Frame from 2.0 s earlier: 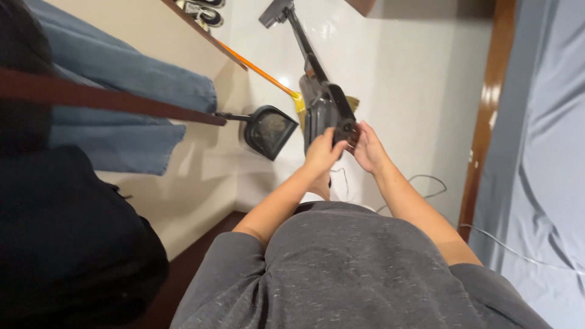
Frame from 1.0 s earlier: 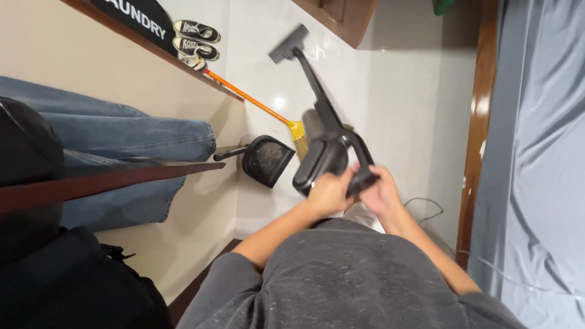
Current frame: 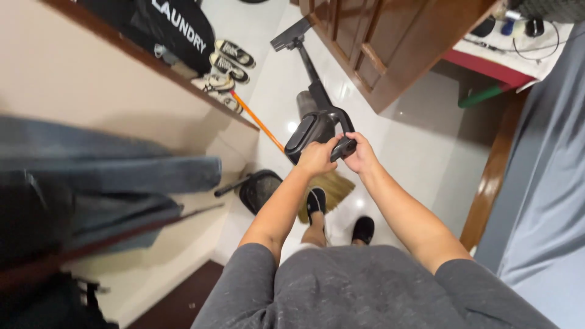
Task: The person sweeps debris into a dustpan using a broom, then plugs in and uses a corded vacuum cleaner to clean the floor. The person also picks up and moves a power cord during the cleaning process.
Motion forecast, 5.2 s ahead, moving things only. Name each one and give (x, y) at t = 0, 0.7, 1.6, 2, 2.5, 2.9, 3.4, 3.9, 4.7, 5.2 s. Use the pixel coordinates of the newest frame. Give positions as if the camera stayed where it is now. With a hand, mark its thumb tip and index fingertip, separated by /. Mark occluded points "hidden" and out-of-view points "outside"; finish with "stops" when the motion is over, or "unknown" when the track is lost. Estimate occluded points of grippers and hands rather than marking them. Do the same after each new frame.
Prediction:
black corded stick vacuum cleaner: (321, 99) (330, 119) (403, 324) outside (425, 220) (456, 137) (473, 147) (421, 206) (387, 298) outside
left hand: (334, 164)/(341, 135) (345, 188)/(354, 160) outside outside (395, 290)/(415, 281) (427, 200)/(443, 192) (448, 221)/(459, 210) (391, 272)/(400, 262) outside (366, 303)/(360, 283)
right hand: (350, 134)/(344, 136) (363, 161)/(356, 159) outside outside (418, 274)/(409, 267) (448, 191)/(442, 188) (471, 202)/(470, 201) (414, 255)/(415, 252) outside outside

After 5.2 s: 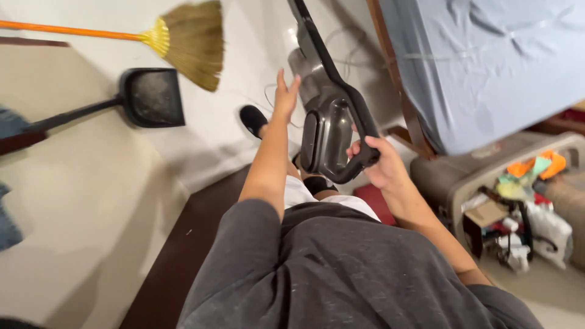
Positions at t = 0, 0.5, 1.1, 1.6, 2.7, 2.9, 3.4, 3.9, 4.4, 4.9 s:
black corded stick vacuum cleaner: (324, 71) (351, 93) (351, 96) (351, 96) (345, 95) (343, 93) (338, 86) (323, 78) (330, 73) (341, 95)
left hand: (298, 80)/(282, 73) (324, 77)/(322, 77) (322, 82)/(322, 83) (319, 81)/(319, 82) (314, 82)/(313, 82) (314, 82)/(308, 81) (312, 124)/(303, 114) (293, 141)/(286, 134) (292, 145)/(285, 135) (329, 157)/(321, 130)
right hand: (369, 140)/(356, 130) (408, 163)/(390, 150) (409, 167)/(391, 156) (409, 165)/(390, 155) (400, 168)/(382, 157) (391, 170)/(379, 157) (351, 137)/(351, 125) (336, 124)/(342, 115) (340, 124)/(346, 113) (366, 151)/(374, 120)

